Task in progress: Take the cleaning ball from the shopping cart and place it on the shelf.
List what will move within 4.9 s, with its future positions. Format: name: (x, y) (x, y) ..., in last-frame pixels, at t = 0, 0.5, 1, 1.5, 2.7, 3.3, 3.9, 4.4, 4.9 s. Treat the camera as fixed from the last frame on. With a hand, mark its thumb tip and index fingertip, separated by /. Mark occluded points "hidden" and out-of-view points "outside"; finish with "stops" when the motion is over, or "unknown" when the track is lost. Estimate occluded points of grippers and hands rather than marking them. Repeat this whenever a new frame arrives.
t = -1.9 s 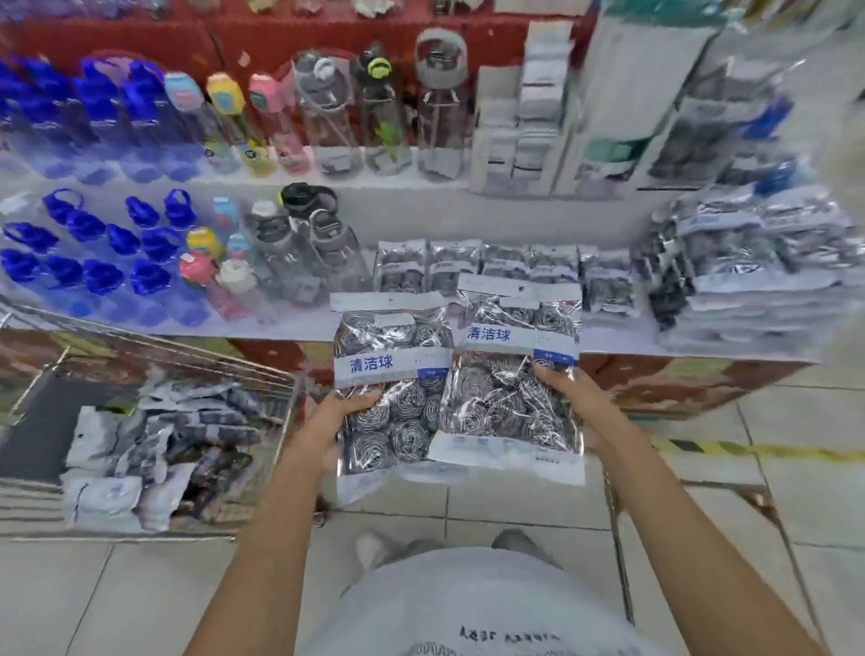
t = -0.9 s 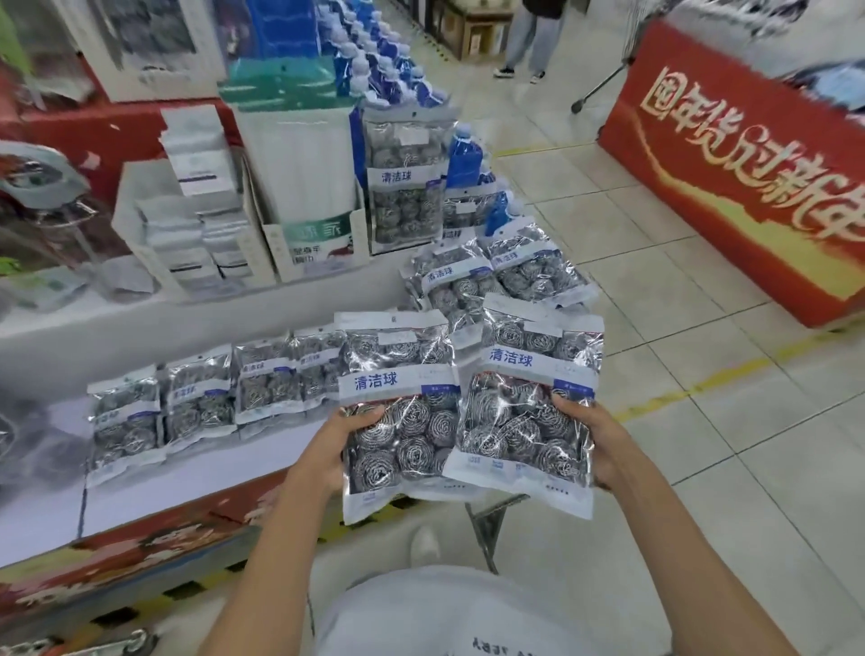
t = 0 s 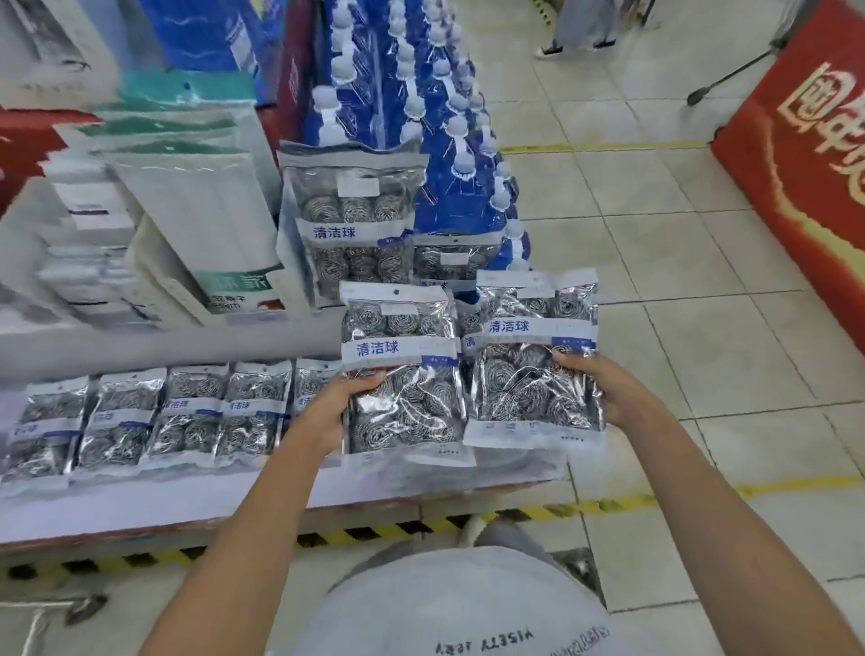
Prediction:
large bag of steel scourers: (401, 371) (422, 359) (418, 361) (418, 365) hidden hidden hidden hidden hidden
large bag of steel scourers: (537, 358) (527, 344) (521, 347) (519, 345) hidden hidden hidden hidden hidden
left hand: (388, 381)/(377, 379) (415, 368)/(404, 369) (407, 360)/(380, 346) (399, 367)/(370, 342) outside outside outside outside outside
right hand: (549, 362)/(552, 358) (536, 346)/(536, 343) (525, 341)/(541, 326) (530, 350)/(540, 326) outside outside outside outside outside

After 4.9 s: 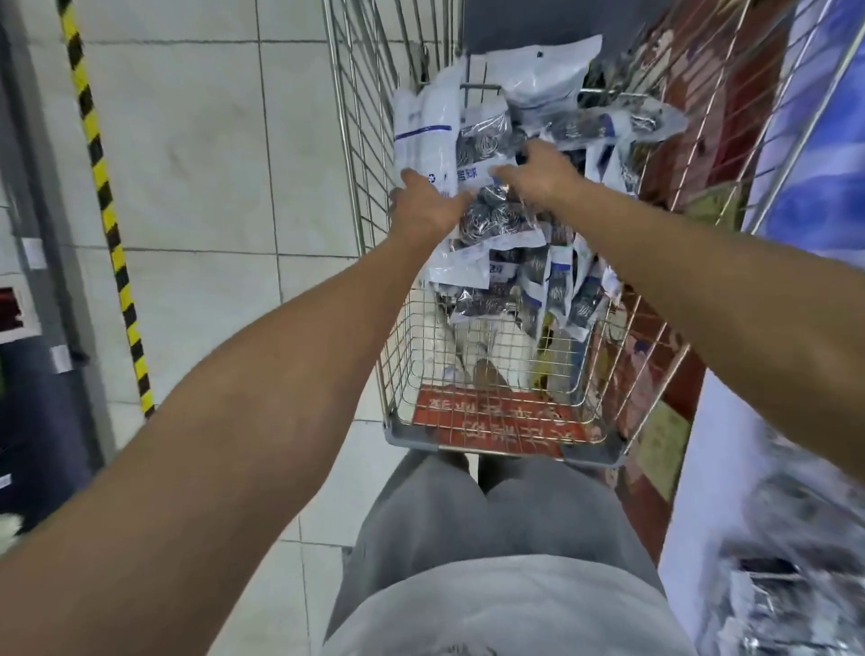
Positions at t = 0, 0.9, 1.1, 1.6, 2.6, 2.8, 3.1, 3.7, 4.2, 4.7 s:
small bag of steel scourers: (432, 135) (459, 197) (506, 265) (626, 484) outside outside (792, 621) (791, 577) (822, 612) (803, 607)
small bag of steel scourers: (484, 146) (573, 263) (634, 371) outside outside outside outside outside outside outside
left hand: (474, 188)/(405, 176) (447, 285)/(461, 239) (475, 384)/(479, 279) (610, 601)/(629, 515) outside outside outside/(839, 652) (824, 641)/(824, 602) outside/(837, 652) outside
right hand: (490, 168)/(509, 157) (577, 270)/(600, 241) (638, 368)/(653, 341) outside/(740, 652) outside outside outside outside outside outside

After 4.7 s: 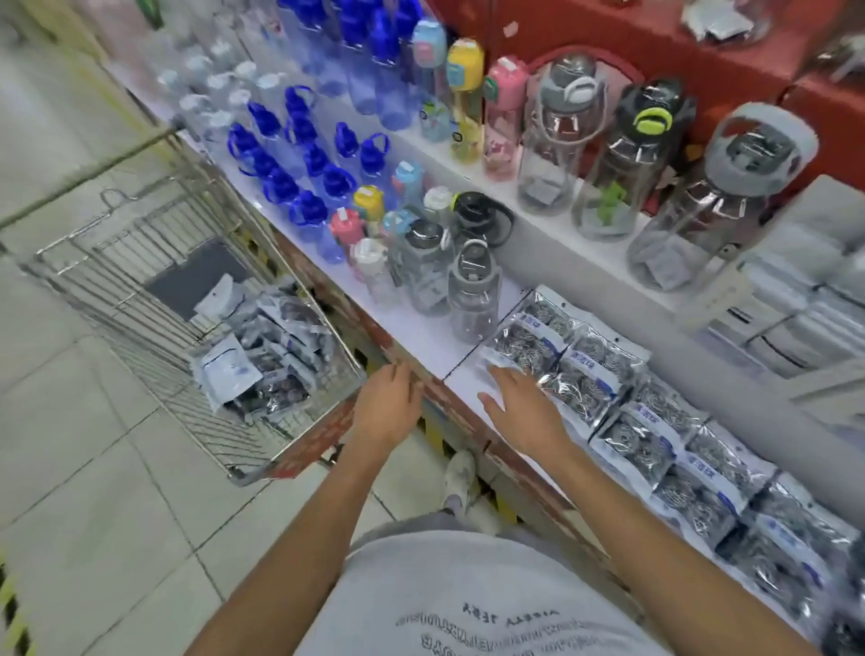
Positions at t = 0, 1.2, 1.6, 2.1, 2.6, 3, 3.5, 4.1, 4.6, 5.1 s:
small bag of steel scourers: (224, 371) (224, 371) (224, 371) (221, 366) (219, 357) (211, 348) (197, 350) (230, 384) (360, 438) (533, 539)
small bag of steel scourers: hidden (309, 317) (309, 317) (301, 322) (306, 325) (290, 333) (279, 326) (343, 383) (473, 486) (644, 646)
left hand: (418, 380)/(407, 366) (203, 409)/(196, 407) (219, 363)/(202, 370) (241, 352)/(206, 378) (233, 364)/(204, 370) (198, 362)/(214, 356) (182, 349)/(190, 351) (200, 405)/(215, 389) (335, 464)/(347, 427) (532, 591)/(520, 540)
right hand: (482, 392)/(490, 369) (250, 354)/(266, 349) (263, 299)/(278, 304) (275, 326)/(283, 322) (267, 324)/(290, 318) (252, 326)/(270, 319) (240, 319)/(253, 306) (298, 388)/(322, 377) (446, 500)/(471, 493) outside

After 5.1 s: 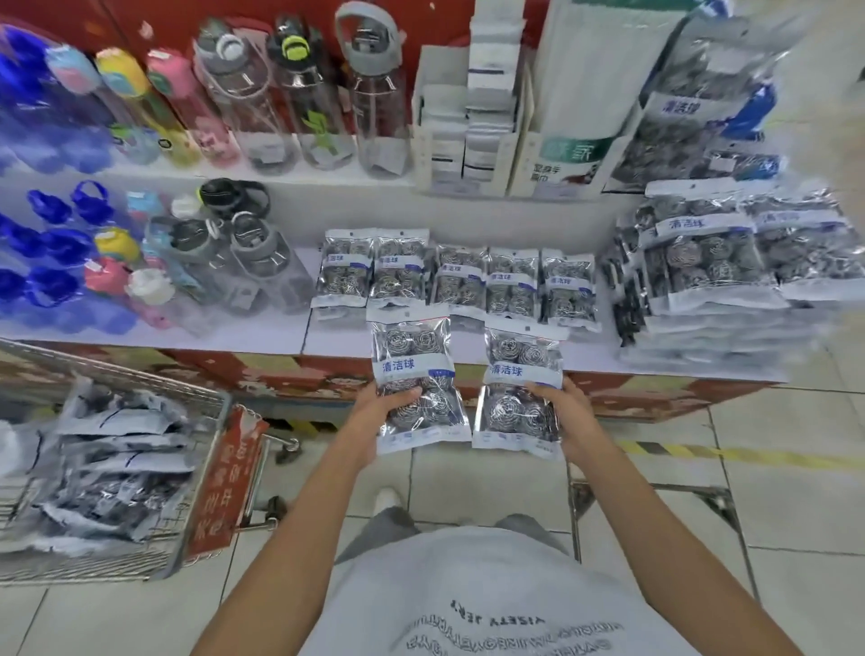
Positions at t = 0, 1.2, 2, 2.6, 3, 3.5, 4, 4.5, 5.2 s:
small bag of steel scourers: (416, 376) (458, 272) stops
small bag of steel scourers: (520, 384) (518, 285) (513, 272) stops
left hand: (422, 390)/(402, 377) (472, 266)/(444, 273) (456, 269)/(430, 265) (394, 340)/(377, 350) (293, 474)/(276, 489) (136, 567)/(127, 577) (55, 525)/(49, 548) (70, 502)/(60, 521) (73, 530)/(68, 527)
right hand: (525, 386)/(534, 376) (518, 271)/(528, 267) (523, 268)/(536, 263) (442, 310)/(434, 292) (326, 392)/(317, 378) (186, 479)/(191, 465) (102, 472)/(107, 457) (107, 482)/(123, 455) (136, 463)/(131, 444)

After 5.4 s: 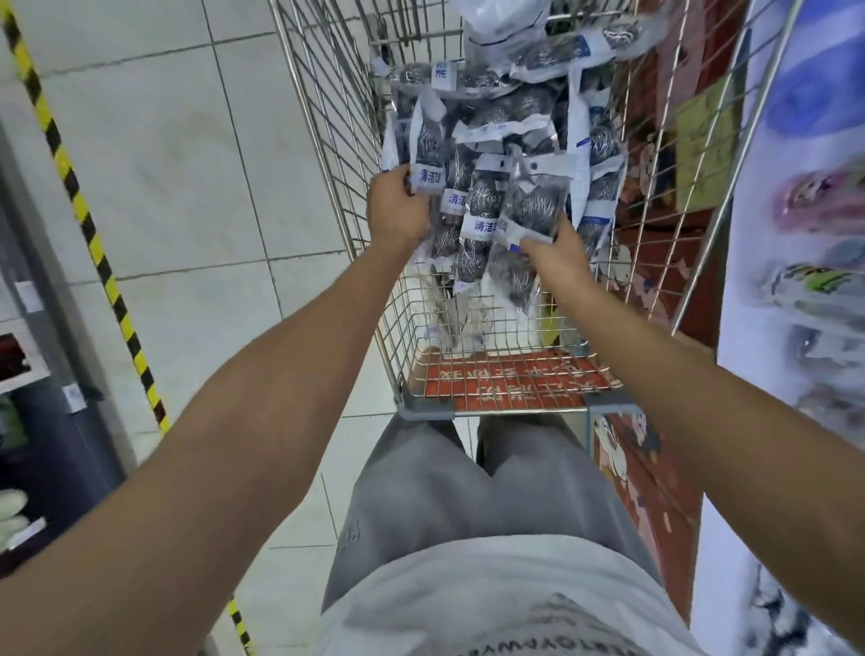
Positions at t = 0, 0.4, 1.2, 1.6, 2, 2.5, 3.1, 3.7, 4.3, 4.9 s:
small bag of steel scourers: (427, 165) (451, 211) (663, 602) outside outside outside outside outside outside outside
small bag of steel scourers: (530, 227) (597, 273) outside outside outside outside outside outside outside outside
left hand: (420, 196)/(417, 176) (438, 243)/(443, 209) (644, 608)/(685, 595) outside outside outside outside outside outside outside
right hand: (522, 242)/(548, 209) (622, 312)/(592, 288) outside outside outside outside outside outside outside outside

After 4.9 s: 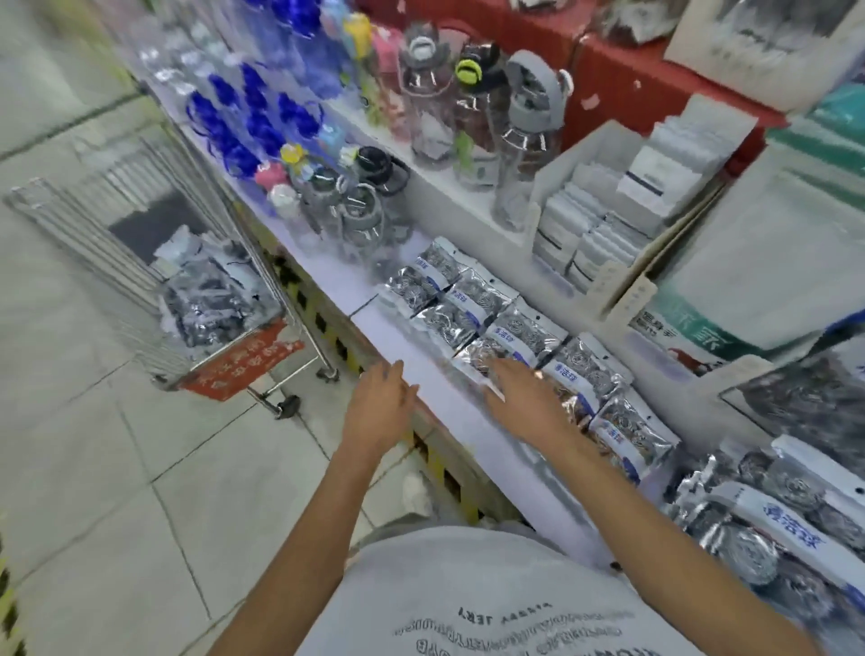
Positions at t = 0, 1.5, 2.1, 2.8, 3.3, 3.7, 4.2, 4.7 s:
small bag of steel scourers: hidden (227, 318) (227, 318) (222, 314) (168, 301) (138, 277) (183, 289) (294, 319)
small bag of steel scourers: hidden (239, 266) (239, 266) (234, 266) (209, 258) (204, 247) (259, 300) (375, 363)
left hand: (412, 386)/(400, 370) (141, 319)/(132, 322) (195, 314)/(190, 318) (213, 313)/(207, 316) (154, 295)/(153, 296) (103, 260)/(123, 270) (151, 283)/(170, 277) (272, 318)/(283, 306)
right hand: (483, 385)/(487, 359) (193, 282)/(202, 273) (214, 281)/(228, 271) (229, 283)/(232, 275) (203, 253)/(203, 242) (198, 235)/(200, 231) (231, 295)/(253, 291) (354, 357)/(379, 360)

